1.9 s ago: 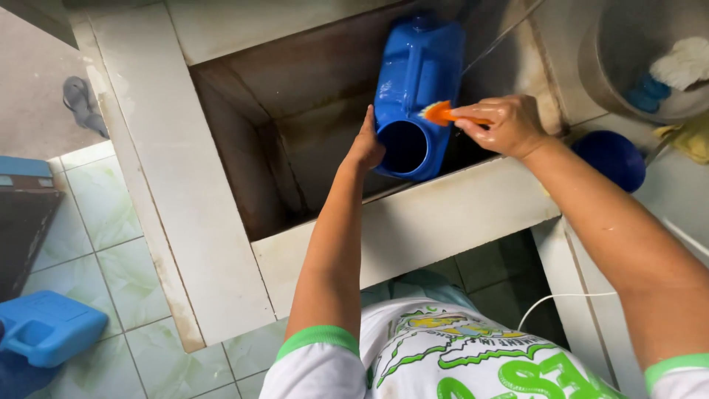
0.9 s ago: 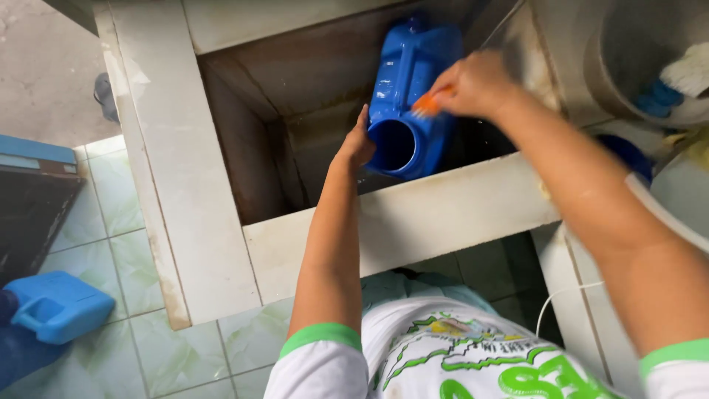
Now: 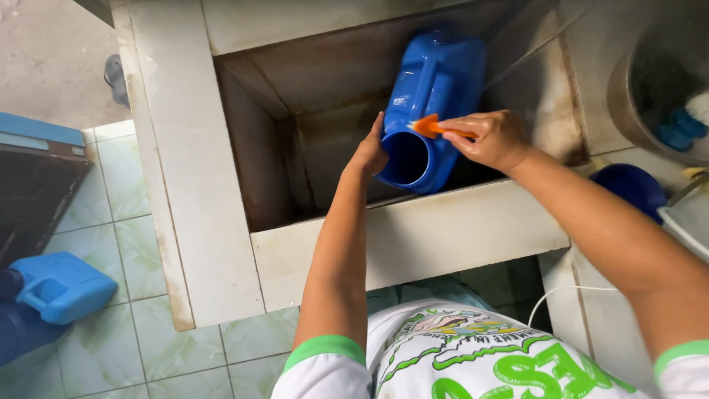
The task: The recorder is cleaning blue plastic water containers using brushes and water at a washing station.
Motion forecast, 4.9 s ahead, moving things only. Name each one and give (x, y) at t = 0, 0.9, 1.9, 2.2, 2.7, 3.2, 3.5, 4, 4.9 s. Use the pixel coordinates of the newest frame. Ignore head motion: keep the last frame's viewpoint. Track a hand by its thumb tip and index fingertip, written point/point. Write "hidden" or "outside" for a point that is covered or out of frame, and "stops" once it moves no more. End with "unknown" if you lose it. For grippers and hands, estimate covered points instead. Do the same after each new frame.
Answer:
blue plastic water jug with open mouth: (432, 102) (428, 88) (434, 91) (443, 91) (449, 87) (456, 157) (458, 153) (443, 160) (441, 169)
orange scrub brush: (433, 127) (421, 117) (430, 113) (446, 125) (424, 114) (459, 91) (499, 78) (501, 113) (440, 126)
left hand: (380, 161)/(386, 115) (372, 145)/(377, 104) (380, 140)/(385, 104) (382, 141)/(392, 100) (391, 117)/(395, 110) (451, 126)/(432, 98) (458, 93)/(448, 108) (413, 103)/(412, 117) (415, 138)/(410, 150)
right hand: (441, 136)/(440, 127) (429, 118)/(429, 111) (439, 120)/(439, 111) (452, 131)/(452, 122) (439, 118)/(440, 109) (473, 91)/(475, 85) (517, 80)/(521, 72) (500, 112)/(514, 113) (448, 122)/(468, 120)

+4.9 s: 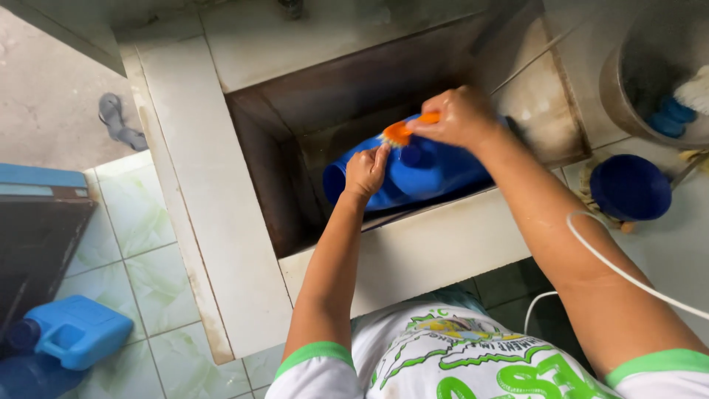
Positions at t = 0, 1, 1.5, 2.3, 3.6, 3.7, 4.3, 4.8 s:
blue plastic water jug with open mouth: (419, 168) (364, 150) (358, 137) (362, 149) (359, 150) (344, 153) (363, 113) (570, 38)
orange scrub brush: (408, 129) (456, 98) (431, 98) (359, 97) (380, 122) (419, 134) (469, 124) (499, 113)
left hand: (387, 143)/(385, 155) (443, 119)/(410, 139) (323, 114)/(306, 111) (320, 139)/(327, 122) (332, 136)/(313, 125) (334, 145)/(295, 140) (348, 86)/(347, 99) outside
right hand: (415, 124)/(433, 118) (469, 97)/(483, 98) (440, 94)/(450, 103) (365, 98)/(381, 90) (389, 133)/(402, 125) (405, 128)/(415, 120) (479, 131)/(483, 147) (517, 125)/(510, 128)

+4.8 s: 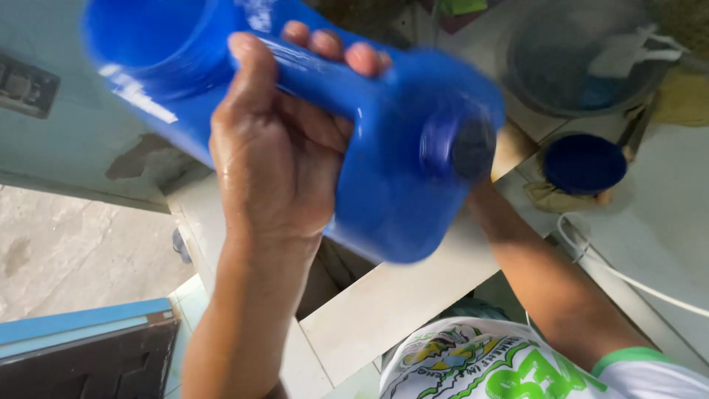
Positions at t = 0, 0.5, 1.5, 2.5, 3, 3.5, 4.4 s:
blue plastic water jug with open mouth: (321, 100) (359, 132) (364, 188) (362, 193) (370, 187) (357, 187) (397, 156)
orange scrub brush: (434, 124) (453, 103) (412, 161) (431, 169) (386, 171) (403, 169) (542, 104)
long bottle brush with white head and red grip: (642, 53) (642, 53) (642, 53) (642, 53) (642, 53) (642, 53) outside
left hand: (228, 36)/(301, 53) (328, 111)/(306, 93) (357, 152)/(338, 169) (373, 150)/(353, 165) (368, 135)/(350, 155) (382, 141)/(358, 157) (418, 115)/(388, 130)
right hand: (450, 130)/(448, 134) (464, 117)/(448, 137) (420, 153)/(433, 167) (438, 158)/(453, 172) (396, 176)/(411, 177) (407, 166)/(421, 168) outside

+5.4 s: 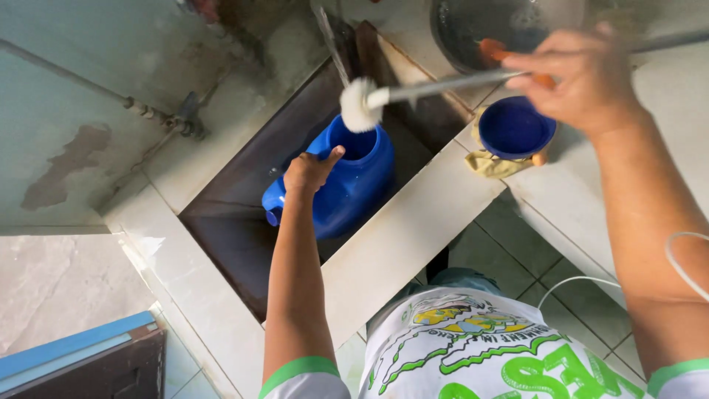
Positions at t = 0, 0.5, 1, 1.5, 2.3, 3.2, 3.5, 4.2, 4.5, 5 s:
blue plastic water jug with open mouth: (338, 183) (334, 220) (344, 195) (344, 190) (359, 169) (224, 115) (218, 119) (245, 108) (230, 100) (225, 112)
long bottle brush with white head and red grip: (510, 75) (298, 184) (333, 169) (359, 160) (342, 160) outside (87, 203) (55, 191) (107, 176) (47, 202)
left hand: (344, 148)/(321, 180) (329, 201)/(317, 226) (362, 207)/(342, 208) (362, 197)/(340, 198) (378, 177)/(366, 187) (258, 167)/(247, 177) (254, 145)/(253, 163) (274, 133)/(276, 150) (275, 144)/(274, 158) (261, 144)/(263, 156)
right hand: (514, 84)/(514, 64) (318, 168)/(310, 136) (329, 161)/(344, 177) (362, 139)/(371, 164) (361, 123)/(364, 147) (58, 315)/(132, 294) (105, 137)/(155, 142) (92, 164)/(153, 155) (135, 123)/(190, 151) (77, 153)/(131, 149)

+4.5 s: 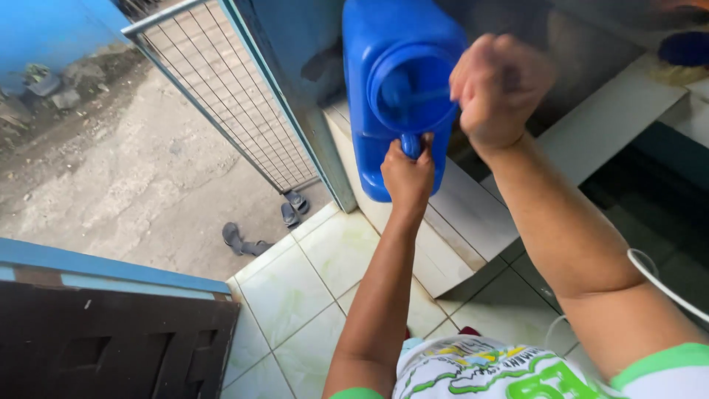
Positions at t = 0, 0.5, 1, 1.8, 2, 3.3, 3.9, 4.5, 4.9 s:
blue plastic water jug with open mouth: (399, 100) (387, 110) (376, 103) (400, 92) (402, 94) (367, 119) (333, 142) (302, 177) (252, 235)
long bottle brush with white head and red grip: (436, 94) (421, 93) (406, 111) (479, 126) (464, 89) (421, 140) (437, 145) (364, 174) (348, 226)
left hand: (432, 141)/(415, 157) (416, 141)/(402, 155) (407, 131)/(397, 142) (432, 149)/(412, 153) (429, 140)/(407, 152) (368, 179)/(343, 173) (339, 193)/(319, 185) (307, 215)/(296, 203) (275, 273)/(251, 264)
right hand: (478, 57)/(477, 97) (461, 59)/(455, 79) (425, 73)/(437, 106) (448, 103)/(458, 119) (470, 107)/(466, 131) (438, 132)/(433, 157) (404, 149)/(415, 141) (374, 187)/(375, 174) (335, 214)/(334, 213)

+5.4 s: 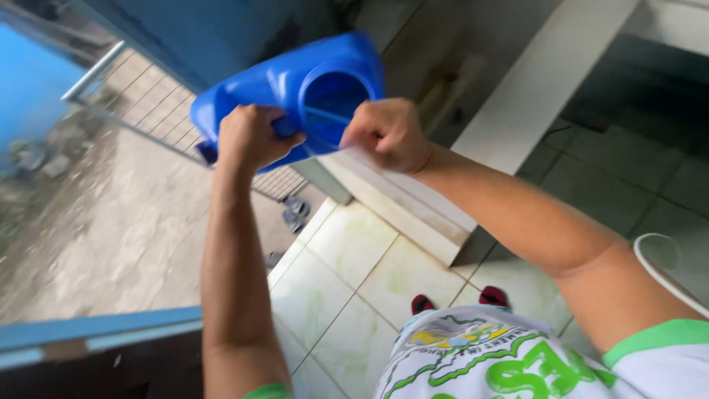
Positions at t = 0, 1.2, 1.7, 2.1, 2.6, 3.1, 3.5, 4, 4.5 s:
blue plastic water jug with open mouth: (288, 100) (291, 85) (293, 33) (296, 39) (295, 44) (297, 66) (293, 79) (299, 80) (305, 75)
long bottle brush with white head and red grip: (335, 117) (323, 84) (317, 71) (312, 59) (316, 65) (327, 83) (329, 91) (321, 90) (354, 76)
left hand: (301, 141)/(282, 125) (291, 116)/(281, 93) (281, 97)/(274, 71) (282, 89)/(271, 66) (283, 94)/(268, 74) (290, 111)/(279, 90) (296, 115)/(286, 94) (298, 124)/(286, 103) (319, 134)/(301, 116)
right hand: (342, 150)/(359, 145) (297, 19)/(313, 53) (273, 78)/(287, 83) (301, 152)/(330, 141) (298, 168)/(336, 154) (309, 57)/(329, 73) (327, 28)/(326, 48) (316, 87)/(321, 93) (304, 65)/(318, 78)

